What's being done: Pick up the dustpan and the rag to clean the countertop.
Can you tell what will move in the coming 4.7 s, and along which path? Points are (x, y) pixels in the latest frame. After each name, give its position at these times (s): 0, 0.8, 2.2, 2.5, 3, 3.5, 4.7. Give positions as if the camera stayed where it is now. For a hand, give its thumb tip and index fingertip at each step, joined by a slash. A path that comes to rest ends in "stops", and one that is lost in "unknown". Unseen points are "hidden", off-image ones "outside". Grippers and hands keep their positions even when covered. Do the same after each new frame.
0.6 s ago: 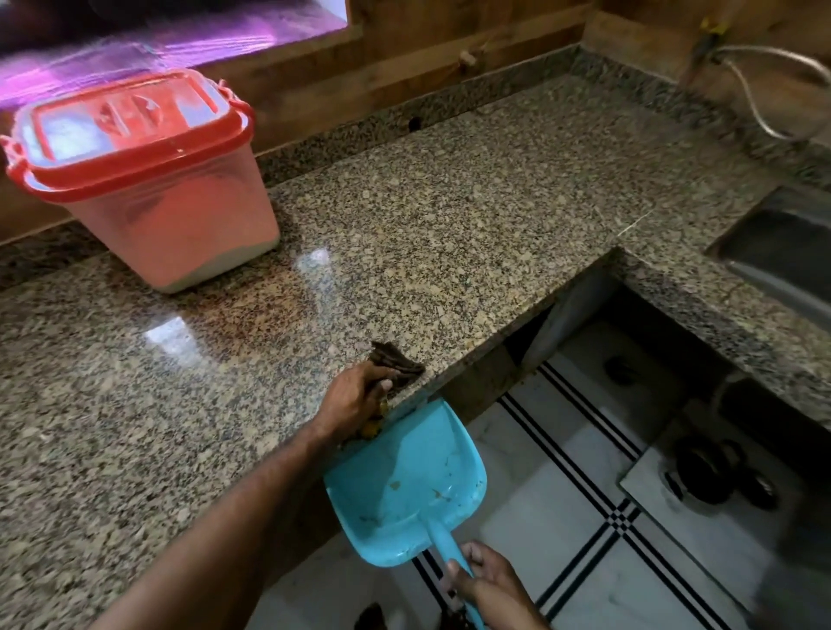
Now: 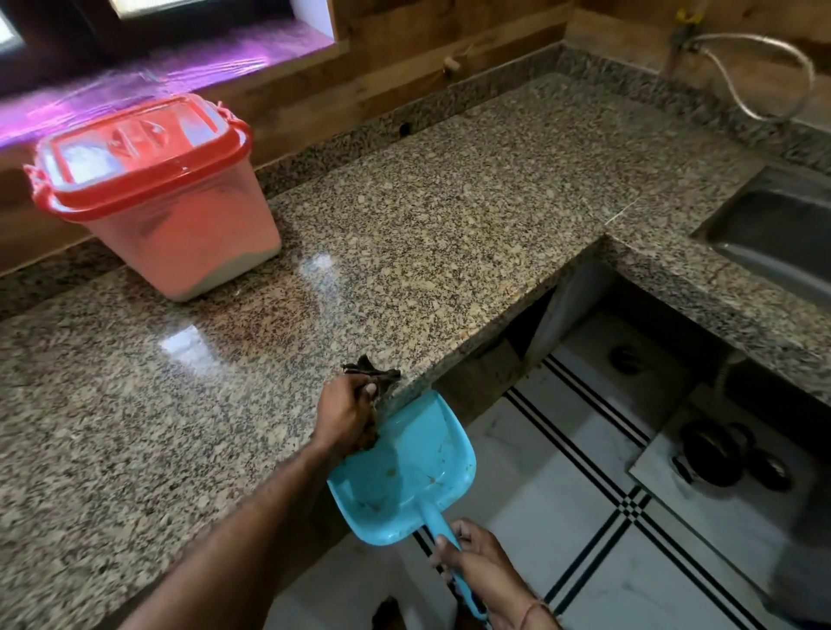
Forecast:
turquoise plastic dustpan: (405, 470) (402, 481) (396, 504) (377, 529) outside outside outside
dark and yellow rag: (374, 386) (391, 363) (385, 461) (366, 483) outside outside outside
left hand: (372, 385)/(375, 403) (383, 376)/(385, 372) (362, 452)/(370, 444) (345, 479)/(347, 467) outside outside outside
right hand: (440, 545)/(443, 551) (440, 551)/(444, 558) (430, 554)/(431, 559) (418, 578)/(423, 586) outside outside outside

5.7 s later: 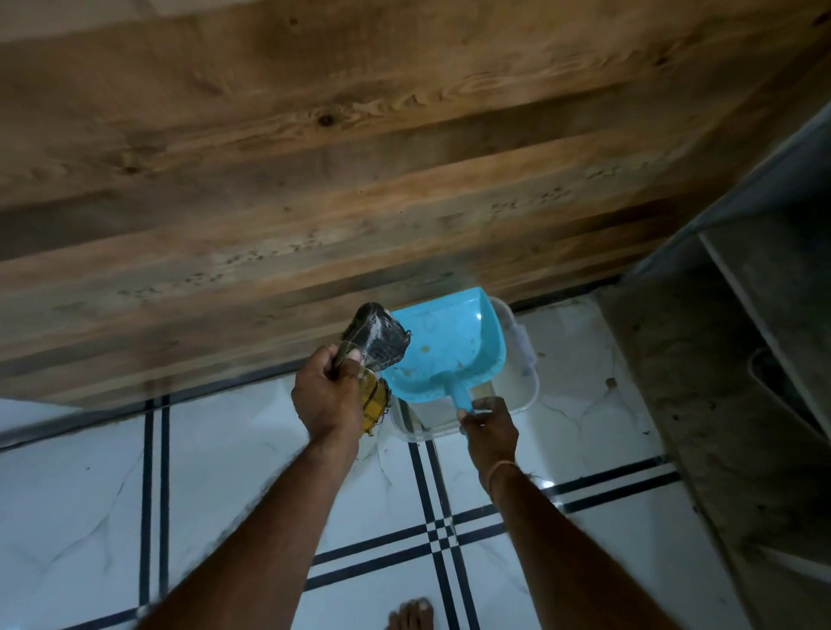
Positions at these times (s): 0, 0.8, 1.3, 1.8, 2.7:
turquoise plastic dustpan: (443, 348) (466, 330) stops
dark and yellow rag: (373, 356) (463, 381) hidden hidden hidden
left hand: (351, 351)/(353, 354) (442, 373)/(450, 371) unknown
right hand: (459, 415)/(470, 410) (550, 405)/(529, 400) unknown

